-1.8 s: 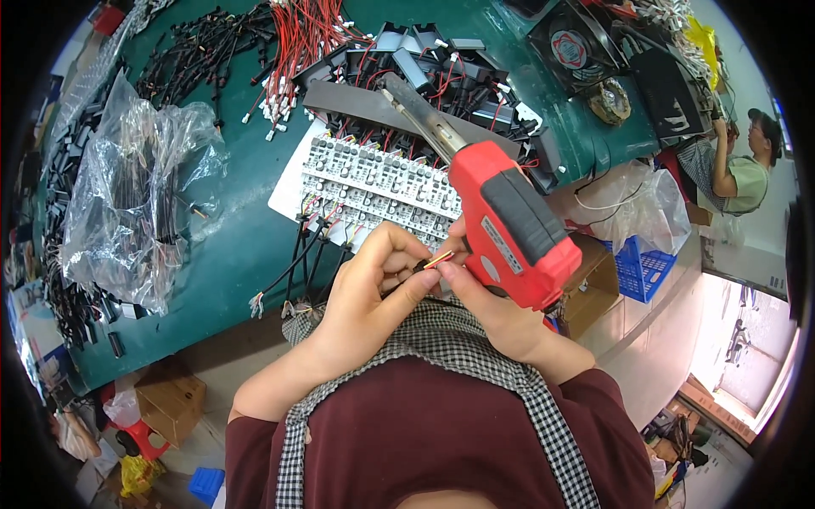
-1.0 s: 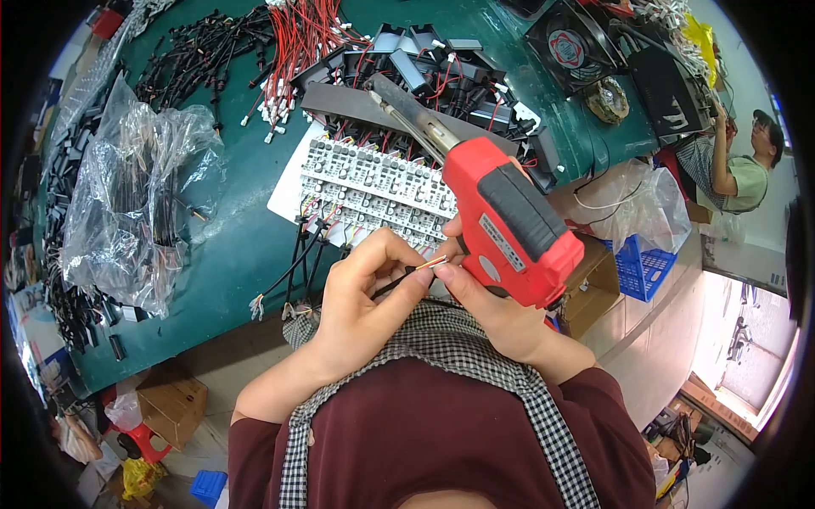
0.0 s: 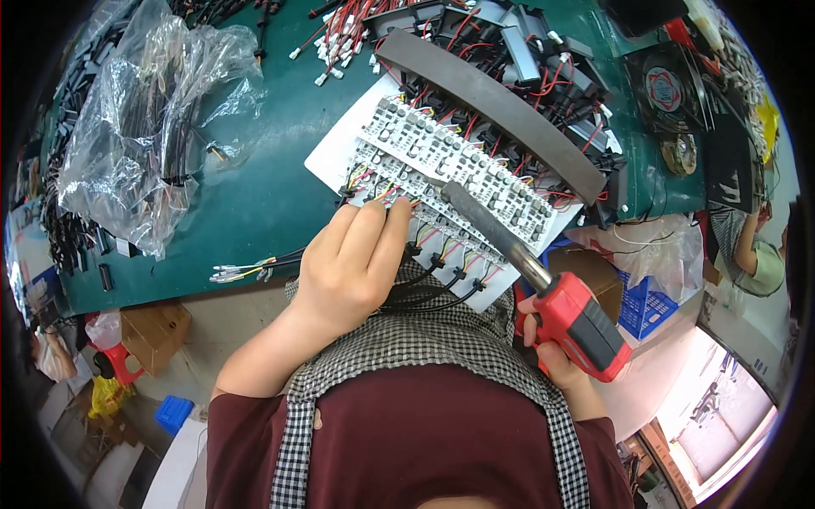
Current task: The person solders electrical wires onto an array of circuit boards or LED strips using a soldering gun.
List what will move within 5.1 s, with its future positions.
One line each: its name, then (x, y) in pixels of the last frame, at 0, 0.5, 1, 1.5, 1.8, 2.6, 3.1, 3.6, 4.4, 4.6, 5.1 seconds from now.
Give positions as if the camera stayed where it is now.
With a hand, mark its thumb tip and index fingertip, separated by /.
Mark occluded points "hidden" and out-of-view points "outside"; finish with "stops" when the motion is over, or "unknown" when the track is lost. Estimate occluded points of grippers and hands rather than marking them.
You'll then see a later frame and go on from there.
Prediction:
red soldering gun: (563, 302) (546, 295) (548, 297) (568, 298) (562, 302) (545, 300) (546, 300) (570, 309) (548, 308) (533, 306) (559, 308)
black cable with coloured wire ends: (293, 261) (294, 269) (292, 270) (292, 271) (293, 272) (295, 274) (294, 273) (298, 277) stops
right hand: (520, 345)/(535, 297) (509, 339)/(532, 281) (511, 348)/(533, 287) (518, 336)/(544, 287) (521, 351)/(543, 291) (509, 345)/(535, 284) (508, 347)/(533, 285) (525, 357)/(551, 291) (510, 352)/(531, 298) (512, 344)/(520, 306) (522, 352)/(540, 295)

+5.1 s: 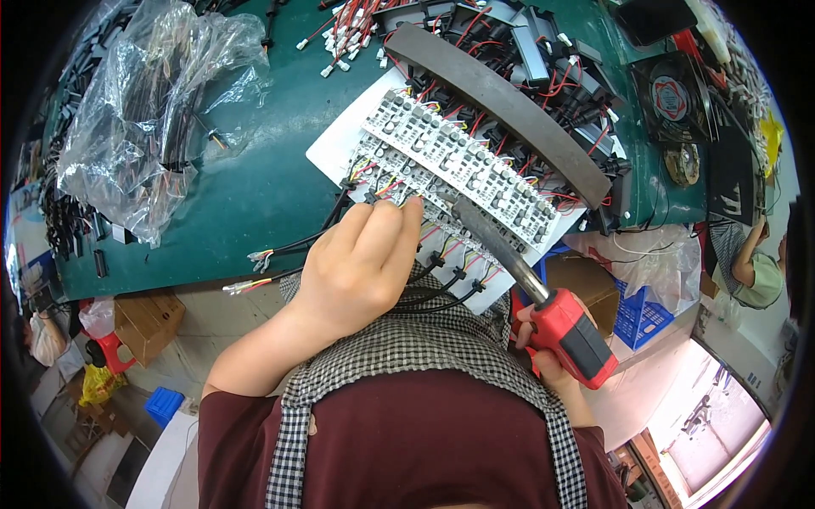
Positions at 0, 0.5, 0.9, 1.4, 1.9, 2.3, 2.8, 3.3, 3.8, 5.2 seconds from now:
red soldering gun: (558, 313) (543, 307) (554, 313) (573, 301) (582, 304) (585, 310) (595, 314) (583, 256) (575, 252) (568, 317)
black cable with coloured wire ends: (295, 272) (298, 271) (298, 271) (313, 269) (355, 253) stops
black cable with coloured wire ends: hidden hidden hidden hidden hidden (142, 108) (105, 93) (474, 286) (445, 305) (311, 271)
left hand: (392, 232)/(408, 200) (390, 246)/(414, 201) (399, 233)/(412, 199) (402, 242)/(415, 204) (210, 167)/(210, 141) (133, 115)/(130, 93) (115, 95)/(106, 51) (470, 290)/(493, 275) (468, 306)/(478, 277) (406, 244)/(426, 217)
right hand: (519, 357)/(538, 299) (505, 349)/(531, 291) (514, 353)/(537, 297) (550, 356)/(541, 301) (556, 357)/(544, 301) (554, 361)/(554, 299) (564, 366)/(555, 300) (500, 308)/(534, 260) (494, 305)/(528, 240) (512, 353)/(538, 304)

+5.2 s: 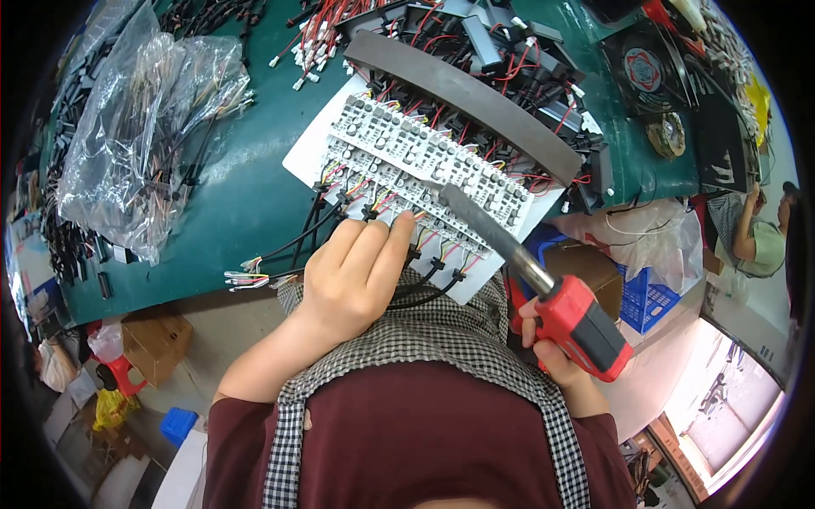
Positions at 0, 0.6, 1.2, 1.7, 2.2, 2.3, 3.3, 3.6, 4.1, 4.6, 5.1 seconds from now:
red soldering gun: (563, 303) (546, 296) (553, 300) (540, 295) (569, 304) (569, 308) (543, 302) (551, 305) (556, 309) (537, 310) (555, 313)
right hand: (509, 344)/(530, 292) (511, 342)/(530, 282) (515, 346)/(531, 290) (509, 337)/(531, 277) (526, 348)/(543, 284) (529, 350)/(549, 285) (506, 344)/(529, 288) (512, 348)/(534, 289) (517, 352)/(539, 293) (513, 341)/(519, 321) (516, 357)/(535, 300)

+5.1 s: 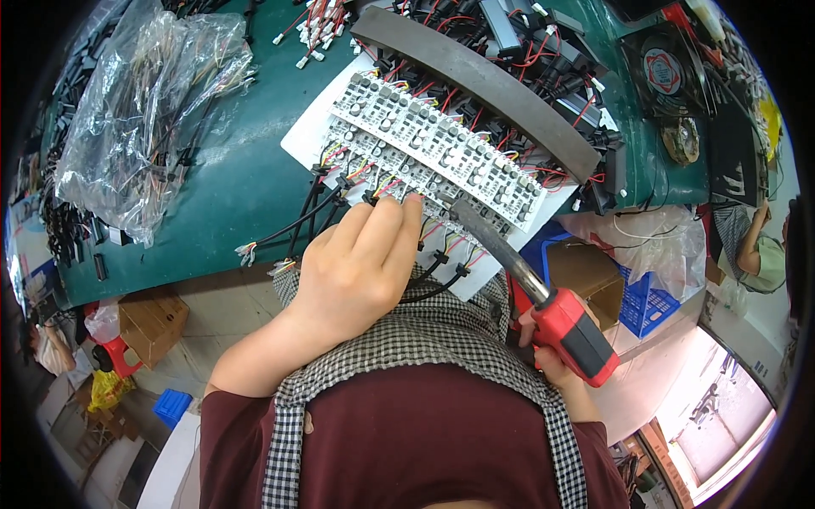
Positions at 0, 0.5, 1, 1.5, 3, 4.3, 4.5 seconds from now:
red soldering gun: (558, 313) (544, 308) (585, 302) (586, 309) (616, 291) (561, 264) (562, 254)
black cable with coloured wire ends: hidden hidden hidden (202, 110) (392, 264) (460, 299) (434, 304)
left hand: (394, 231)/(408, 195) (400, 230)/(412, 199) (405, 234)/(416, 198) (209, 125)/(198, 98) (369, 270)/(397, 243) (466, 302)/(473, 299) (465, 304)/(467, 294)
right hand: (515, 356)/(538, 299) (506, 349)/(535, 292) (562, 351)/(541, 305) (557, 361)/(539, 306) (550, 339)/(572, 286) (482, 305)/(558, 221) (479, 299)/(555, 219)

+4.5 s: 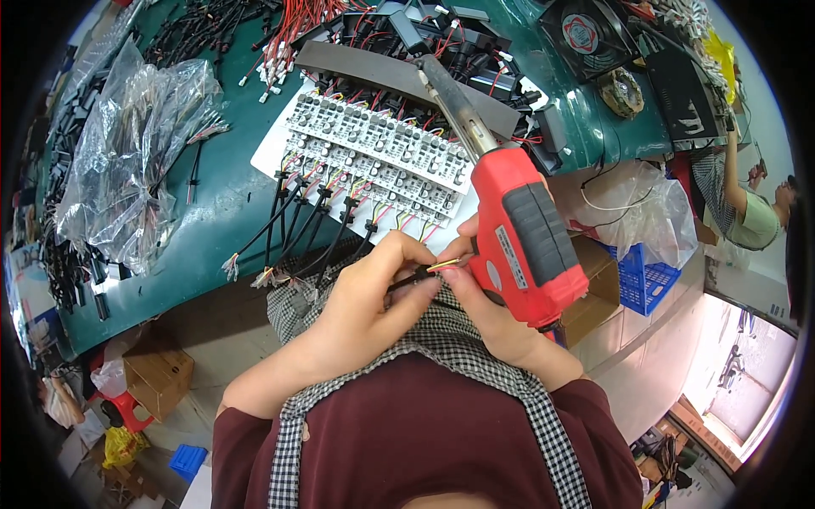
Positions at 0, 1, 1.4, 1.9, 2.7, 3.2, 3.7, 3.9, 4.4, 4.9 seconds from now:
red soldering gun: (514, 214) (567, 275) (552, 281) (546, 281) (543, 278) (557, 278) (538, 278) (550, 282) (538, 285) (531, 288)
black cable with coloured wire ends: (400, 282) (286, 249) (290, 249) (289, 253) (290, 261) (292, 263) (293, 266) stops
left hand: (428, 276)/(428, 266) (372, 217)/(375, 200) (375, 215)/(376, 194) (375, 219)/(374, 196) (375, 220)/(375, 197) (379, 216)/(376, 198) (379, 216)/(378, 202) stops
right hand: (445, 275)/(499, 183) (524, 320)/(521, 291) (517, 338)/(517, 289) (512, 337)/(518, 284) (513, 333)/(522, 271) (522, 332)/(532, 275) (509, 333)/(521, 268) (519, 340)/(530, 277) (505, 338)/(521, 272) (516, 324)/(520, 291)

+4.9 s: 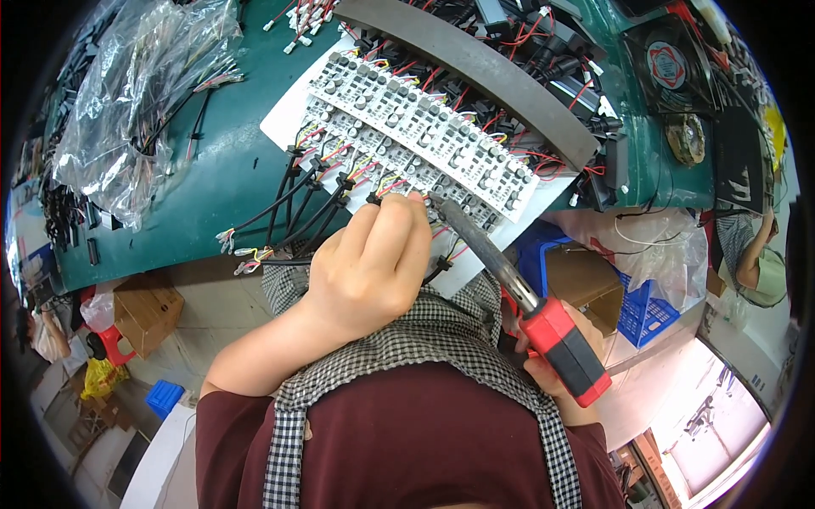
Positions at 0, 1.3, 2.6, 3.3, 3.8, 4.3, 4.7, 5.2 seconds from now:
red soldering gun: (546, 322) (562, 323) (554, 318) (557, 310) (601, 311) (600, 301) (605, 314) (608, 318)
black cable with coloured wire ends: (298, 263) (301, 266) (297, 283) (296, 285) (331, 273) (366, 261) (366, 261) hidden
black cable with coloured wire ends: hidden hidden hidden hidden hidden (167, 126) (125, 78) (391, 265)
left hand: (404, 210)/(407, 204) (409, 216)/(411, 206) (400, 233)/(410, 198) (399, 232)/(409, 197) (409, 243)/(421, 198) (166, 163)/(171, 127) (127, 81)/(140, 63) (393, 274)/(412, 246)
right hand: (523, 359)/(534, 319) (514, 369)/(540, 309) (506, 364)/(539, 307) (508, 359)/(543, 300) (571, 370)/(557, 309) (573, 354)/(561, 298) (571, 371)/(561, 303) (579, 372)/(563, 308)

